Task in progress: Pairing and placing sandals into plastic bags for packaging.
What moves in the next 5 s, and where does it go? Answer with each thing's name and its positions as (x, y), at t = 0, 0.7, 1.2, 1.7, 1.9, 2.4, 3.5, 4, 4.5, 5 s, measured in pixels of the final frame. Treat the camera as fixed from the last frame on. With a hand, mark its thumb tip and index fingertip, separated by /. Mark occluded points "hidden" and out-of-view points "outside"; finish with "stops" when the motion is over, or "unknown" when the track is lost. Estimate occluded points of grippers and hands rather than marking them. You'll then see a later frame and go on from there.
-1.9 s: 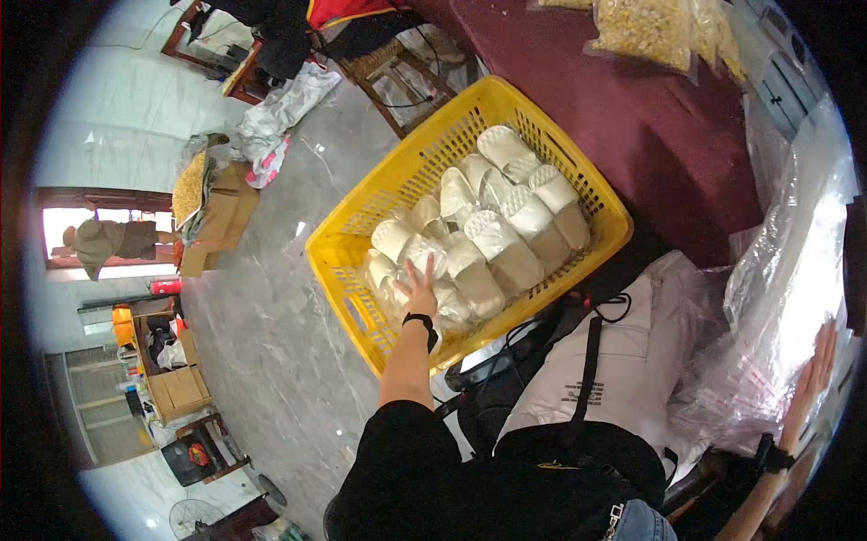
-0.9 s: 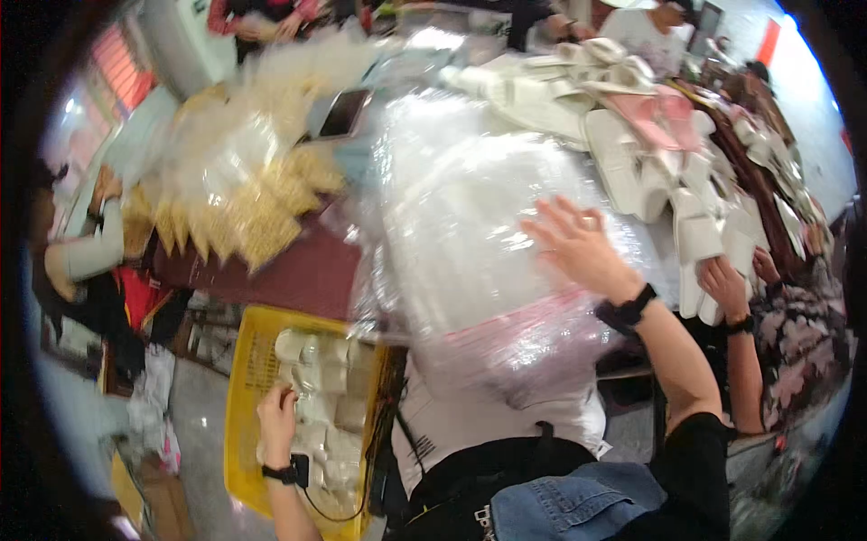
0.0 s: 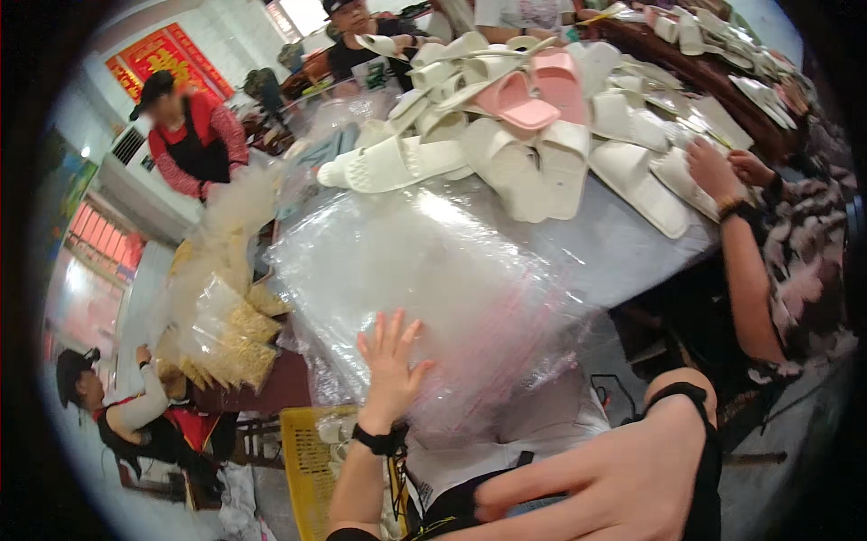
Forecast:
pair of white sandals: (531, 169) (531, 169) (522, 167) (544, 168) (570, 190) (601, 219) (608, 303) (597, 301) (627, 331) (512, 415)
clear plastic zip bag: hidden hidden hidden hidden hidden hidden hidden (393, 306) (401, 306) (409, 314)
left hand: (433, 360)/(416, 324) (434, 365)/(416, 330) (450, 404)/(428, 359) (455, 414)/(439, 365) (439, 404)/(422, 366) (418, 404)/(421, 376) (362, 378)/(365, 377) (452, 383)/(438, 361) (461, 390)/(431, 349) (435, 375)/(430, 349)
right hand: outside (509, 197)/(506, 169) (541, 189)/(533, 162) (554, 160)/(547, 157) (582, 182)/(578, 181) (607, 230)/(600, 227) (634, 324)/(630, 287) (624, 325)/(622, 283) (657, 361)/(653, 316) (583, 425)/(549, 424)

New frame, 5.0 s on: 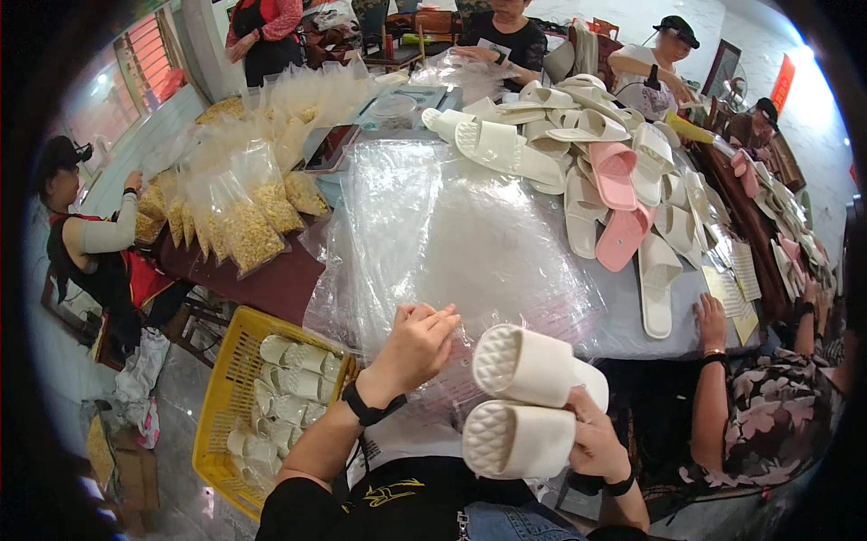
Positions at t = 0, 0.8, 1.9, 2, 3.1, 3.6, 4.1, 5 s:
pair of white sandals: (531, 402) (510, 320) (471, 252) (471, 252) (471, 252) (468, 253) (469, 256) (476, 250)
clear plastic zip bag: (458, 277) (458, 269) (468, 261) (469, 260) (470, 262) (458, 256) (462, 258) (467, 254)
left hand: (449, 342)/(457, 317) (481, 363)/(503, 332) (454, 345)/(457, 299) (454, 347)/(457, 301) (417, 389)/(442, 352) (433, 395)/(432, 335) (415, 329)/(418, 332) (486, 335)/(500, 282)
right hand: (563, 438)/(543, 425) (508, 359)/(504, 347) (507, 352)/(499, 319) (517, 365)/(508, 333) (571, 320)/(560, 306) (551, 269)/(552, 274) (551, 269)/(558, 271) (562, 272)/(565, 284)

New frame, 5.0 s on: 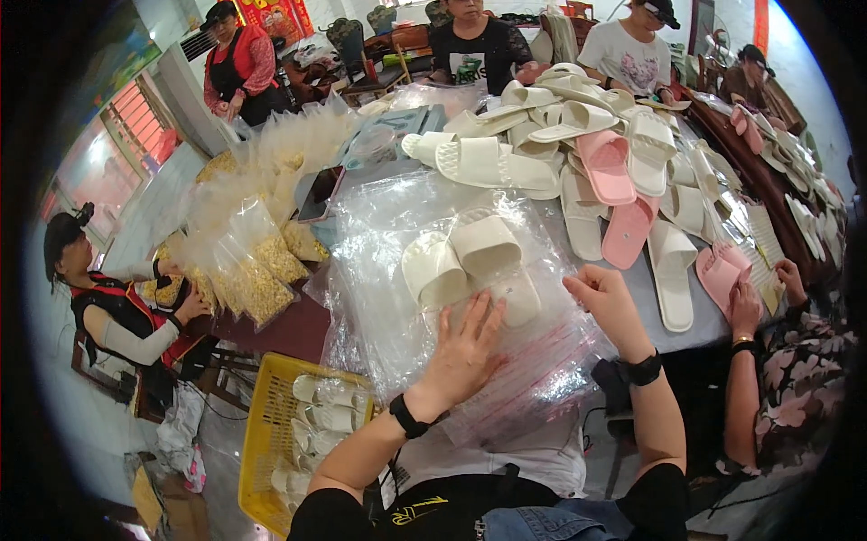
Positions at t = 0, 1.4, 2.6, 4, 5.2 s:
pair of white sandals: (469, 277) (232, 412) (323, 472) hidden hidden
clear plastic zip bag: (463, 281) (215, 404) (323, 472) hidden hidden
pair of pink sandals: (618, 196) hidden hidden (621, 186) (620, 229)
left hand: (497, 357)/(500, 304) (221, 436)/(219, 427) (350, 454)/(329, 442) (447, 355)/(438, 318) (445, 355)/(439, 320)
right hand: (563, 283)/(570, 293) (557, 278)/(553, 269) (559, 287)/(553, 276) (602, 195)/(597, 198) (632, 229)/(623, 224)

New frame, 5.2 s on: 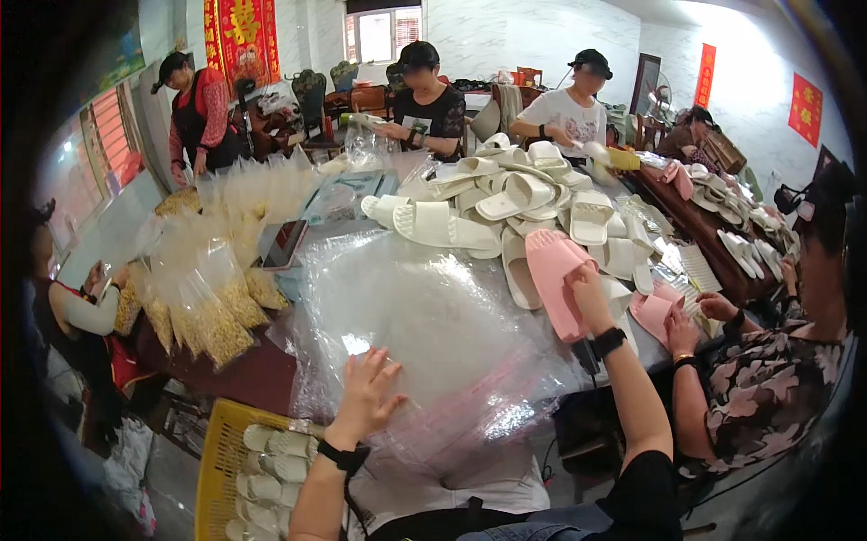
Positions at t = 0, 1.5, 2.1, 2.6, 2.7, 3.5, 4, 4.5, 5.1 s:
pair of pink sandals: (562, 280) (486, 400) (415, 316) (409, 322) stops
clear plastic zip bag: (427, 338) (422, 341) (413, 336) (418, 338) (419, 341) (411, 338) (407, 331) (408, 331) (414, 326)
left hand: (406, 397)/(399, 364) (437, 417)/(439, 394) (442, 422)/(446, 399) (406, 416)/(408, 381) (405, 417)/(413, 381) (381, 445)/(404, 418) (371, 414)/(369, 419) (402, 426)/(408, 404) (446, 401)/(429, 348)
right hand: (573, 279)/(564, 275) (493, 421)/(492, 416) (403, 332)/(396, 314) (461, 375)/(442, 351) (506, 393)/(485, 377) (521, 375)/(501, 367) (485, 321)/(491, 325) (480, 321)/(490, 317) (490, 316)/(502, 315)

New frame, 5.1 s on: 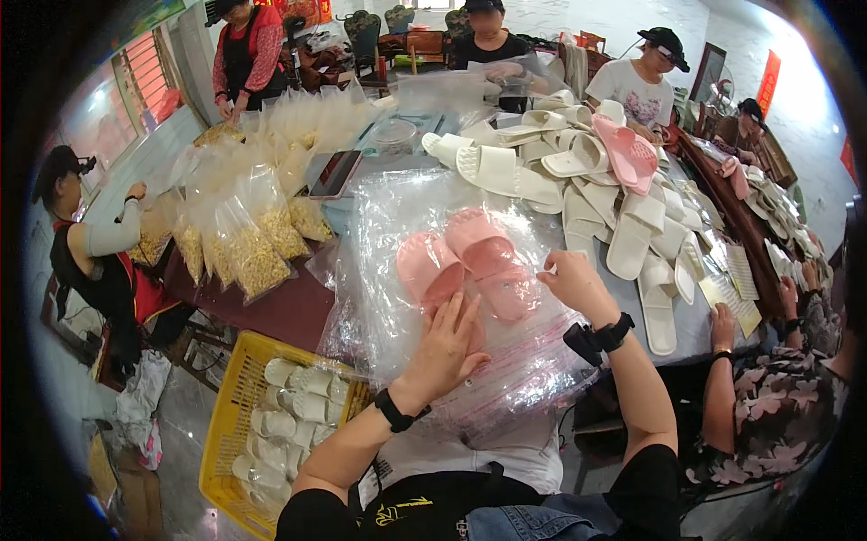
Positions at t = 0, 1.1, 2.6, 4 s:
pair of pink sandals: (461, 270) (234, 330) (283, 387) (283, 393)
clear plastic zip bag: (455, 275) (218, 329) (285, 387) (286, 393)
pair of white sandals: (507, 173) (507, 173) (507, 173) (552, 222)
left hand: (484, 357)/(476, 299) (186, 371)/(191, 355) (305, 398)/(288, 376) (465, 362)/(467, 319)
right hand: (541, 274)/(551, 275) (529, 278)/(520, 266) (519, 303)/(508, 289) (562, 273)/(576, 234)

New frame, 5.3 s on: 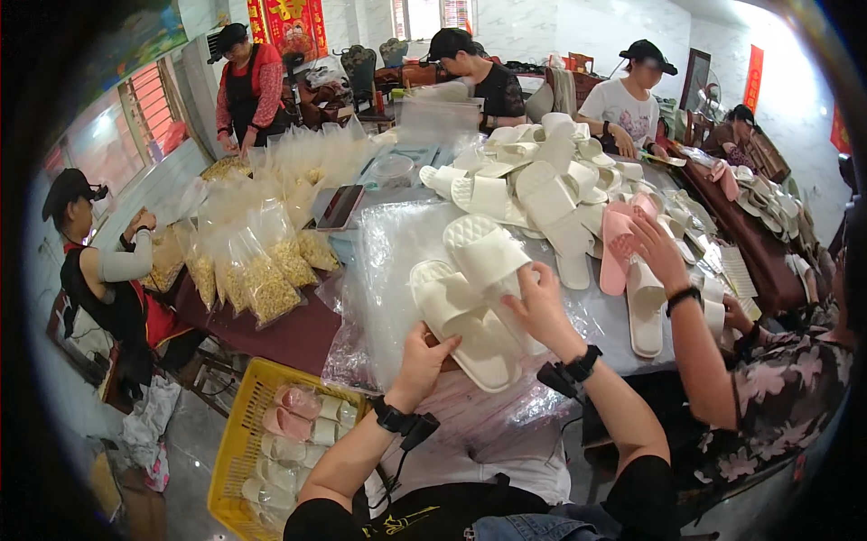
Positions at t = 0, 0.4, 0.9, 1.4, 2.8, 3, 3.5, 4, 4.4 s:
pair of white sandals: (478, 300) (476, 308) (489, 283) (615, 316) (519, 409) (532, 387) (506, 362) (473, 338) (473, 342)
clear plastic zip bag: (433, 311) (433, 311) (433, 311) (433, 311) (454, 308) (455, 308) (448, 312) (450, 317) (448, 322)
left hand: (457, 335)/(452, 320) (451, 340)/(443, 328) (453, 383)/(455, 354) (441, 394)/(452, 358) (434, 368)/(446, 340) (447, 378)/(465, 343) (459, 388)/(485, 342) (471, 372)/(489, 324) (505, 370)/(520, 339)
right hand: (503, 301)/(518, 266) (508, 315)/(508, 289) (508, 300)/(498, 286) (621, 347)/(622, 319) (559, 443)/(552, 431) (557, 424)/(550, 414) (516, 379)/(512, 368) (486, 374)/(472, 350) (483, 388)/(471, 353)

